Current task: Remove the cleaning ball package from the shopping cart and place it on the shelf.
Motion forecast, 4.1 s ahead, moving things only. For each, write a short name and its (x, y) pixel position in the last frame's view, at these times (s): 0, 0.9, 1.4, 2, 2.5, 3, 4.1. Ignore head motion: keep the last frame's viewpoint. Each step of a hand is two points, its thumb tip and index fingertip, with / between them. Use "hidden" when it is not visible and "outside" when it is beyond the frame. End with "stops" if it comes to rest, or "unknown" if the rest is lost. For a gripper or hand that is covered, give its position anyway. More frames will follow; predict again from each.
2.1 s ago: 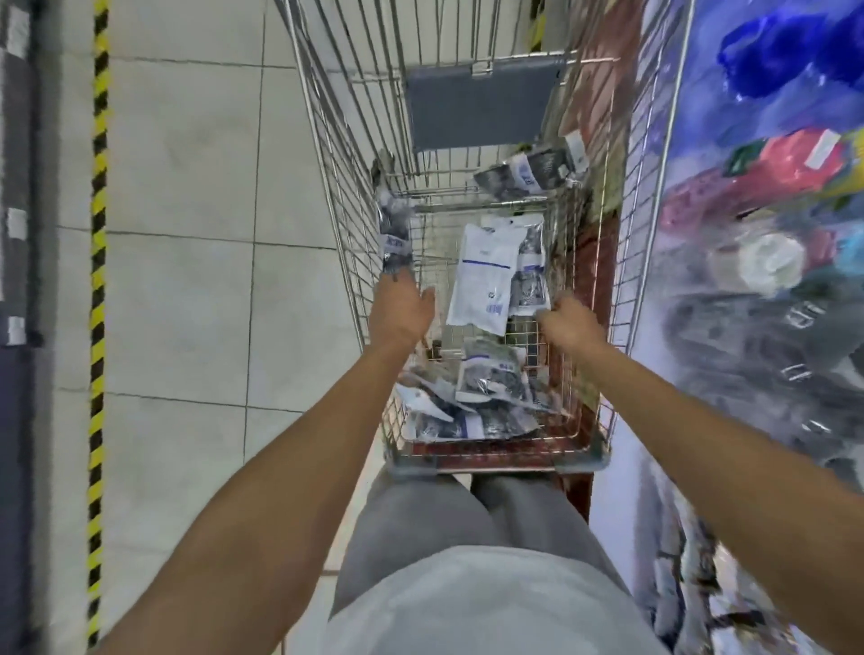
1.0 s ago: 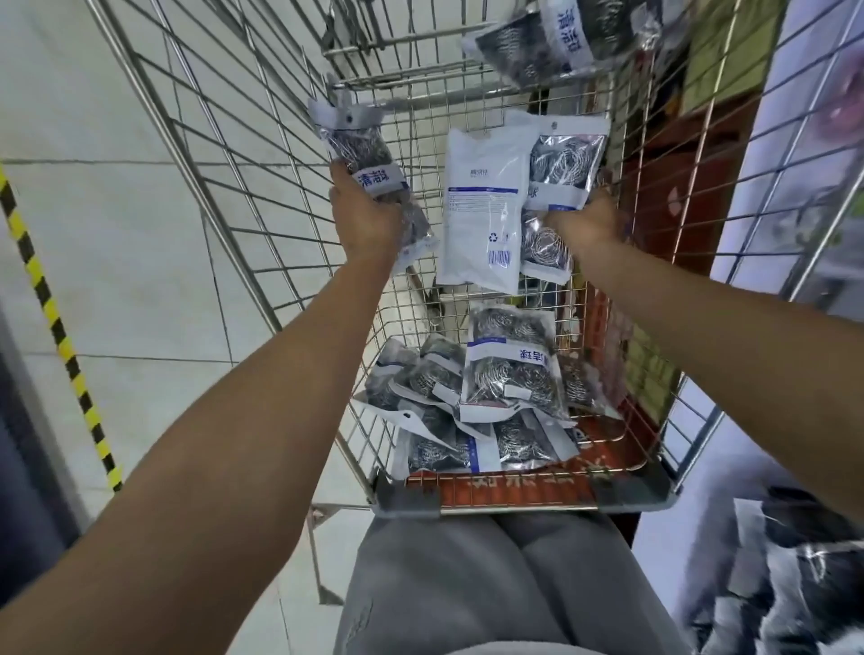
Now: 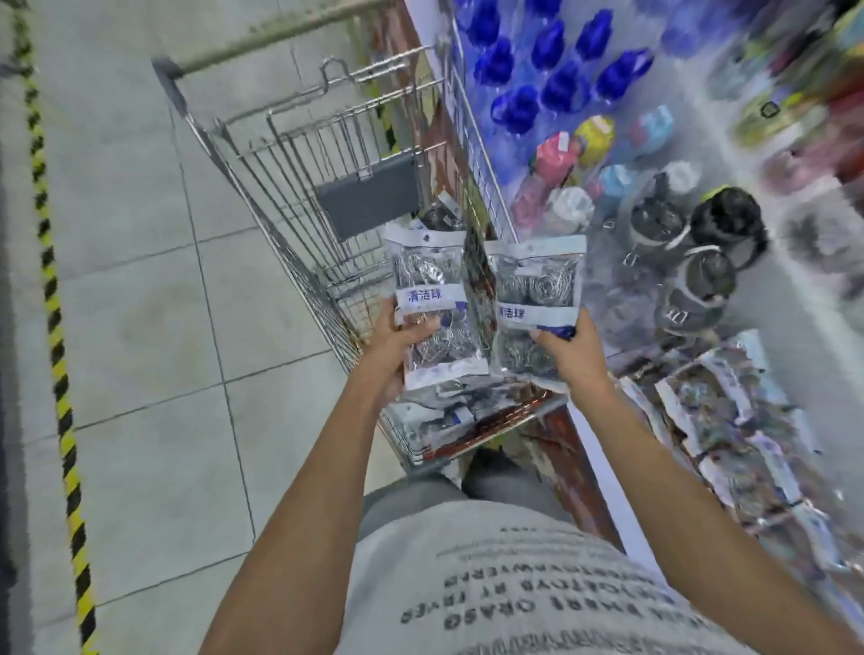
steel scourer packet: (435, 305) (737, 603) outside outside (852, 622) (841, 618) (841, 618)
steel scourer packet: (536, 309) outside outside outside outside outside hidden
left hand: (449, 325)/(413, 293) outside/(736, 603) outside outside/(855, 614) outside outside/(857, 613) (425, 506)/(413, 478)
right hand: (534, 330)/(550, 316) outside outside outside outside outside (544, 509)/(537, 493)

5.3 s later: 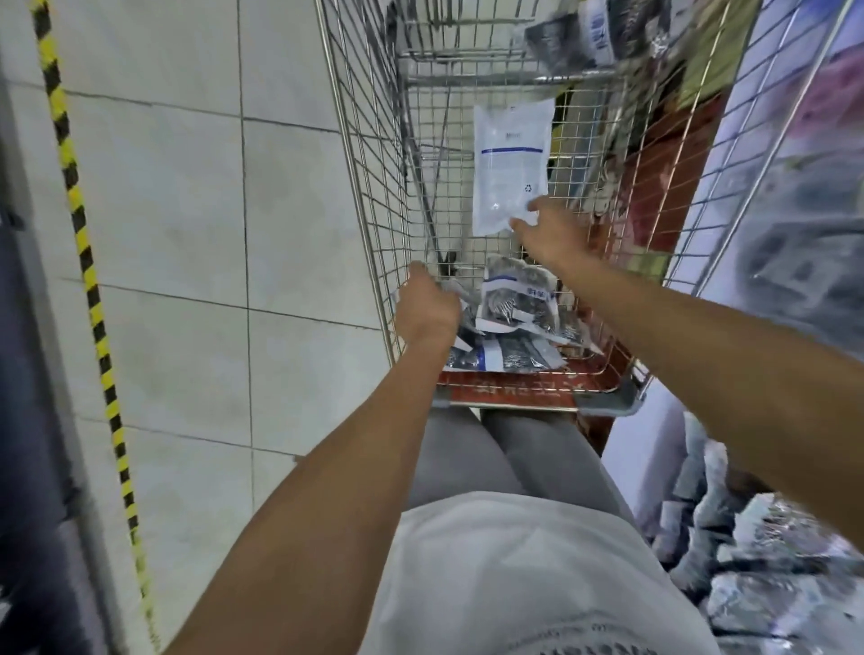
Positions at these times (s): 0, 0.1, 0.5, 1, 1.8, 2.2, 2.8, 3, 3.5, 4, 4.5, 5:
steel scourer packet: (512, 166) (512, 166) (511, 161) (513, 146) (617, 67) (668, 185) (615, 543) (617, 616) outside outside (779, 608) (775, 607)
steel scourer packet: (462, 308) (461, 298) (458, 178) (441, 110) (469, 78) (445, 222) (488, 511) (543, 588) outside (811, 632) (846, 556) (835, 553)
left hand: (438, 295)/(427, 278) (432, 279)/(429, 261) (459, 149)/(445, 136) (464, 132)/(422, 104) (434, 43)/(441, 69) (372, 122)/(411, 116) (566, 618)/(525, 421) (630, 642)/(594, 565) outside outside/(849, 604) outside outside
right hand: (513, 217)/(531, 208) (511, 212)/(536, 198) (491, 180)/(537, 149) (485, 177)/(536, 135) (631, 111)/(619, 88) (720, 210)/(712, 218) outside/(638, 611) outside outside outside outside outside

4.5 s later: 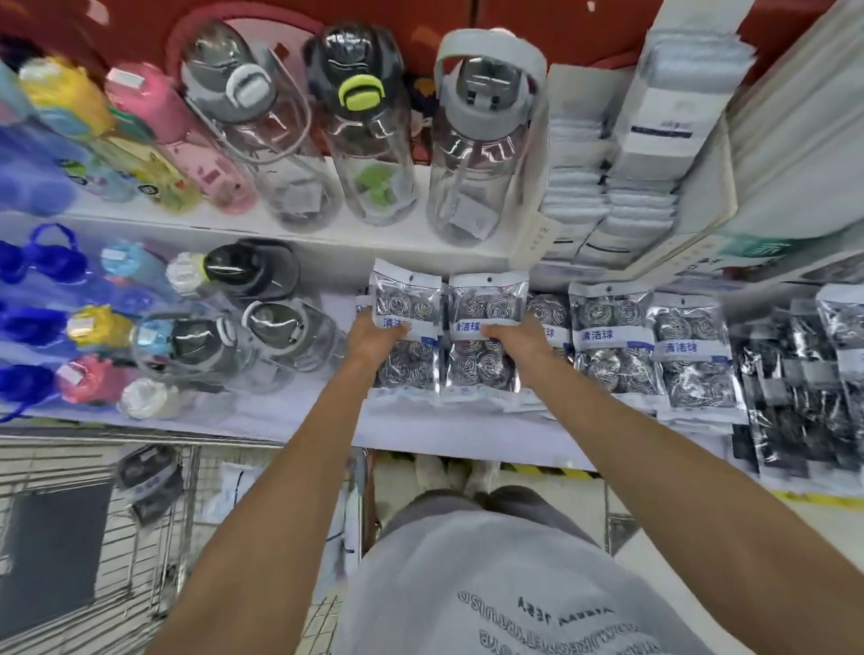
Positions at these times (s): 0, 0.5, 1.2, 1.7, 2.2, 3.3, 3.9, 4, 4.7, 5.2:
steel scourer packet: (266, 562) (266, 562) (266, 562) (266, 562) (266, 562) (234, 563) (164, 634) (158, 654) outside (488, 575)
steel scourer packet: (238, 492) (238, 492) (238, 492) (238, 492) (238, 492) (228, 483) (174, 522) (179, 528) (344, 494) (570, 473)
left hand: (411, 320)/(368, 305) (410, 322)/(374, 310) (361, 535)/(354, 528) outside (236, 628)/(241, 631) (262, 546)/(250, 572) (173, 633)/(178, 618) (176, 647)/(175, 637) outside (519, 620)/(497, 577)
right hand: (475, 323)/(512, 313) (493, 328)/(521, 309) (425, 462)/(416, 424) (317, 594)/(313, 557) (244, 564)/(251, 540) (242, 516)/(229, 480) (186, 541)/(159, 554) (182, 558)/(164, 563) (338, 599)/(334, 556) (630, 573)/(604, 542)

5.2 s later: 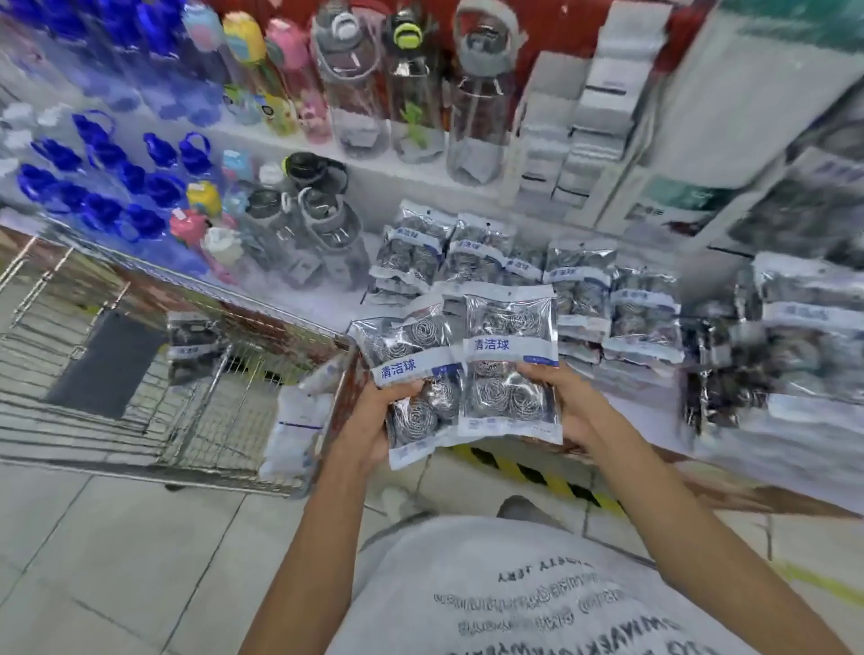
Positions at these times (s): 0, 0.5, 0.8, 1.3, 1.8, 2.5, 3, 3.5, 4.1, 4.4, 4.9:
steel scourer packet: (414, 377) (522, 369) (532, 315) (527, 275) stops
steel scourer packet: (510, 361) (647, 384) (650, 331) (642, 293) (637, 292) (627, 293) stops
steel scourer packet: (324, 375) (324, 375) (324, 375) (324, 375) (324, 375) (324, 375) (324, 375) (324, 375) (324, 375) (324, 375) (292, 385)
left hand: (425, 393)/(421, 375) (534, 386)/(522, 364) (552, 316)/(516, 302) (542, 276)/(508, 260) (532, 265)/(506, 244) (491, 267)/(477, 257) (360, 425)/(333, 418) (246, 471)/(224, 467) (249, 442)/(239, 446) (268, 436)/(252, 438) (263, 444)/(269, 439)
right hand: (515, 366)/(508, 364) (657, 384)/(657, 381) (660, 320)/(662, 335) (648, 292)/(656, 292) (642, 288)/(664, 290) (576, 275)/(576, 259) (439, 360)/(428, 336) (321, 393)/(317, 380) (274, 372)/(275, 363) (290, 382)/(292, 369) (295, 378)/(296, 374)

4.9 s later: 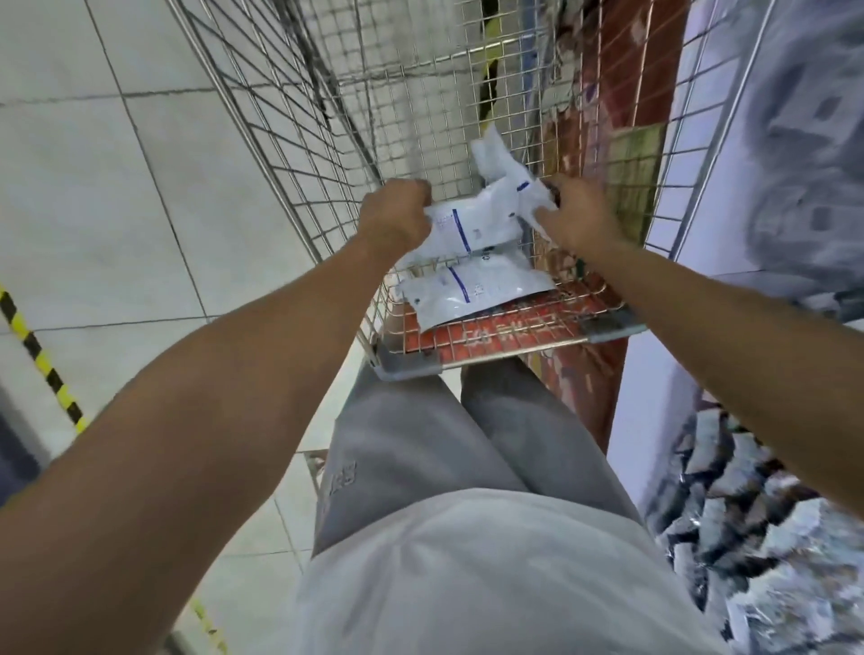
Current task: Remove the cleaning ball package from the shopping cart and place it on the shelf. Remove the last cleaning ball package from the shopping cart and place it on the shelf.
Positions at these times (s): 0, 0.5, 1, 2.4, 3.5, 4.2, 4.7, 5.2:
steel scourer packet: (459, 227) (434, 184) (427, 179) (671, 506) outside outside stops
steel scourer packet: (517, 182) (504, 135) (504, 135) (717, 457) (844, 588) (850, 525) outside outside
left hand: (412, 213)/(421, 206) (425, 228)/(418, 173) (417, 227)/(416, 160) (680, 620)/(665, 510) outside outside outside (622, 588)/(621, 511)
right hand: (537, 210)/(542, 192) (499, 164)/(530, 142) (510, 156)/(541, 135) (768, 594)/(771, 526) outside outside outside outside/(757, 598)

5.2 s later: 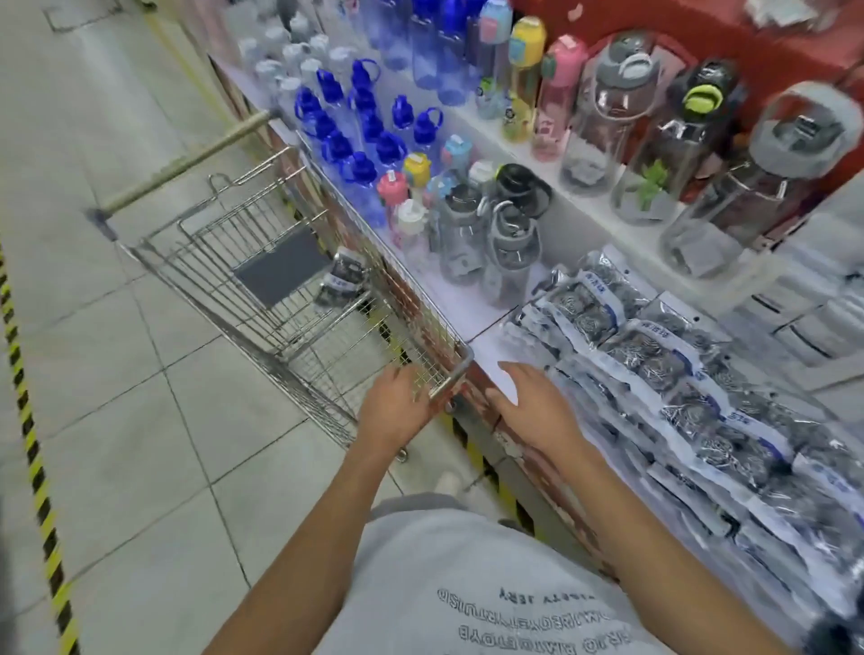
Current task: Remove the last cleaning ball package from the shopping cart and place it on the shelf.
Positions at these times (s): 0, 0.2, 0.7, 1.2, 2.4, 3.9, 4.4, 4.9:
steel scourer packet: hidden (411, 412) (411, 412) (405, 414) (386, 357) (449, 368) (581, 537) (709, 581)
steel scourer packet: (343, 280) (343, 280) (343, 280) (343, 280) (342, 273) (346, 320) (456, 442) (614, 472)
left hand: (424, 385)/(412, 365) (374, 410)/(359, 392) (311, 398)/(307, 385) (316, 347)/(310, 342) (332, 297)/(324, 289) (327, 342)/(343, 330) (445, 464)/(450, 450) (616, 505)/(615, 488)
right hand: (491, 387)/(499, 364) (447, 409)/(451, 390) (391, 403)/(399, 386) (406, 405)/(404, 391) (374, 335)/(378, 339) (423, 351)/(431, 357) (582, 549)/(585, 541) (743, 604)/(736, 604)

